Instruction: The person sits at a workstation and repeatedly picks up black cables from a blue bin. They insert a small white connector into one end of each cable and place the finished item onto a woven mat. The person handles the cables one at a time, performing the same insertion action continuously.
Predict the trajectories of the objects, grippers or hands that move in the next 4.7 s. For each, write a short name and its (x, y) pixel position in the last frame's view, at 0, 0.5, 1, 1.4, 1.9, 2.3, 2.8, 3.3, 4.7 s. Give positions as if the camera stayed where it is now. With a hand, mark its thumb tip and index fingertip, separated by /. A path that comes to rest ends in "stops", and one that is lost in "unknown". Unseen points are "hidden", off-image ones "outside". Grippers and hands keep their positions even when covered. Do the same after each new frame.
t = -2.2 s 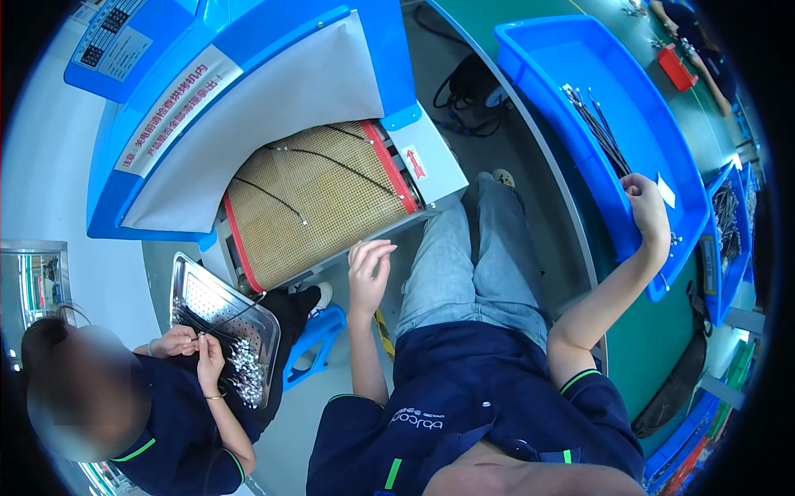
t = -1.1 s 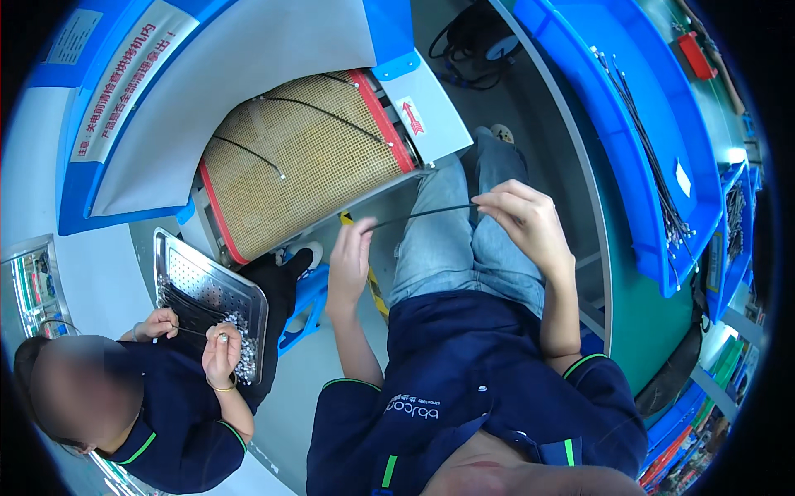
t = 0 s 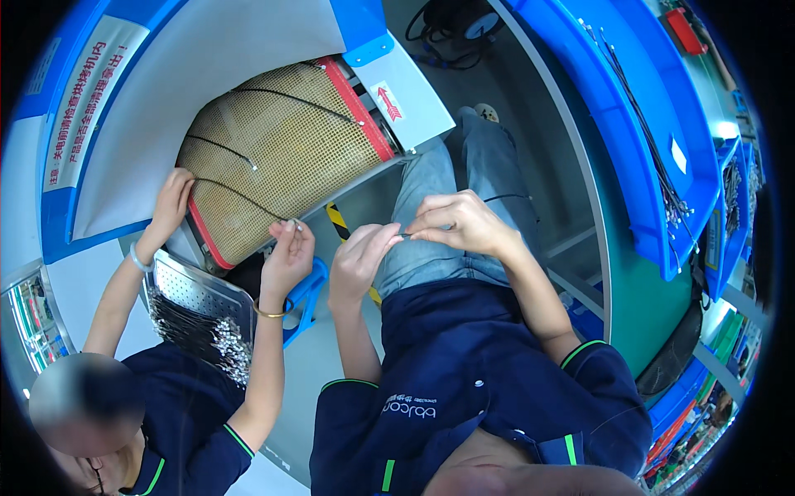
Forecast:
black cable with white connectors: (470, 207) (469, 205) (442, 206) (405, 195) (397, 200) (387, 209) (311, 137) (320, 123) (310, 102)
left hand: (397, 238)/(392, 228) (398, 235)/(396, 227) (377, 232)/(374, 227) (313, 247)/(306, 243) (301, 254)/(296, 252) (297, 254)/(292, 250) (245, 140)/(240, 135) (254, 114)/(249, 102) (366, 295)/(365, 295)
right hand: (417, 238)/(413, 229) (419, 230)/(416, 220) (433, 216)/(423, 205) (478, 183)/(475, 173) (477, 188)/(476, 182) (476, 193)/(477, 188) (392, 170)/(395, 161) (392, 171)/(399, 145) (695, 168)/(701, 157)

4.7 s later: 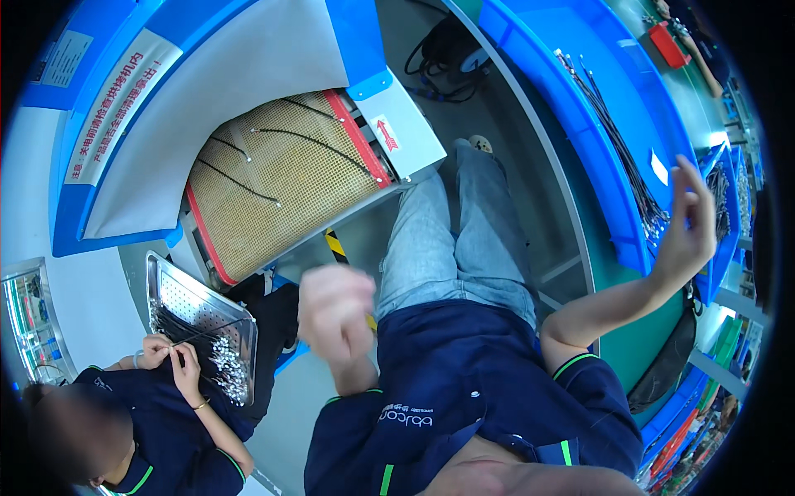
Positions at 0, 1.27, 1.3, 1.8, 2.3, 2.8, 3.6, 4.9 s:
black cable with white connectors: hidden (446, 230) (450, 230) (467, 222) (465, 232) (465, 236) (439, 222) (408, 248)
left hand: (368, 292)/(367, 291) (365, 256)/(364, 252) (373, 256)/(371, 252) (396, 253)/(392, 248) (409, 255)/(407, 247) (403, 253)/(402, 246) (362, 262)/(357, 256) (307, 277)/(304, 272)
right hand: (671, 179)/(676, 168) (471, 230)/(468, 222) (466, 232)/(462, 223) (433, 240)/(430, 230) (422, 253)/(421, 244) (421, 253)/(421, 243) (484, 218)/(486, 209) (484, 240)/(485, 234)

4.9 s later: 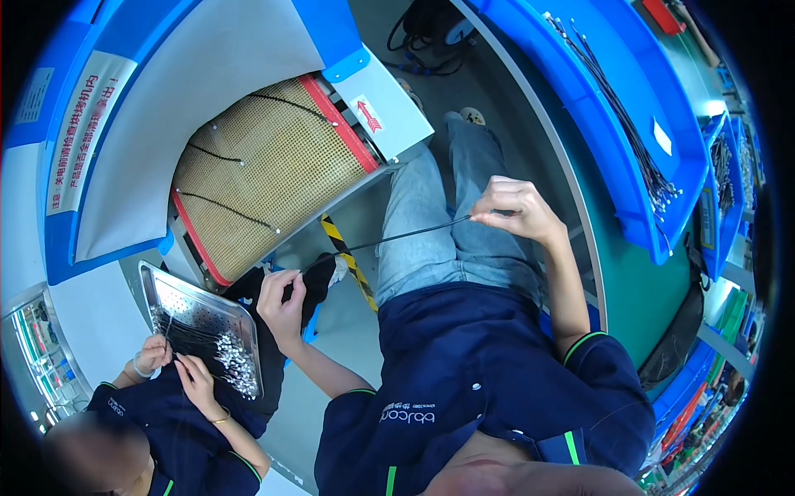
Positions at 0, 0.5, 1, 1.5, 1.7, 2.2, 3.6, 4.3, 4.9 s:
black cable with white connectors: (396, 237) (390, 237) (361, 201) (303, 152) (302, 146) (280, 128) stops
left hand: (297, 277)/(293, 273) (295, 275)/(291, 271) (269, 230)/(266, 226) (238, 145)/(235, 141) (244, 134)/(241, 129) (215, 198)/(204, 157) (366, 240)/(374, 226) (368, 241)/(374, 227) (384, 231)/(391, 220)
right hand: (476, 220)/(477, 214) (470, 224)/(469, 218) (443, 202)/(448, 198) (367, 184)/(370, 176) (362, 183)/(366, 172) (491, 135)/(497, 114) (618, 108)/(615, 107) (605, 97)/(605, 121) (602, 126)/(611, 81)

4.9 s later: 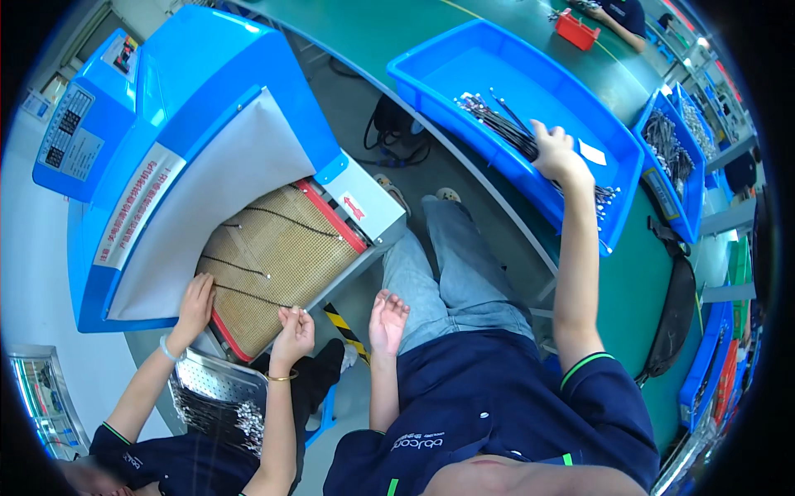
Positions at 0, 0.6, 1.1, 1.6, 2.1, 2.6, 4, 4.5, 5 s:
bundle of black cables: (537, 151) (554, 151) (565, 99) (470, 225) (469, 294) (448, 311) (445, 304) (452, 305) (460, 303)
black cable with white connectors: hidden hidden hidden hidden hidden hidden hidden (451, 283) (460, 260)
left hand: (380, 301)/(385, 291) (403, 297)/(409, 289) (398, 296)/(403, 288) (362, 302)/(372, 292) (360, 309)/(373, 296) (400, 316)/(396, 306) (405, 309)/(403, 298) (398, 315)/(398, 311) (427, 285)/(424, 274)
right hand: (536, 164)/(535, 124) (530, 158)/(535, 130) (549, 85)/(553, 80) (496, 216)/(500, 196) (454, 304)/(462, 292) (453, 318)/(448, 307) (449, 294)/(450, 294) (457, 295)/(453, 291) (471, 267)/(468, 265)

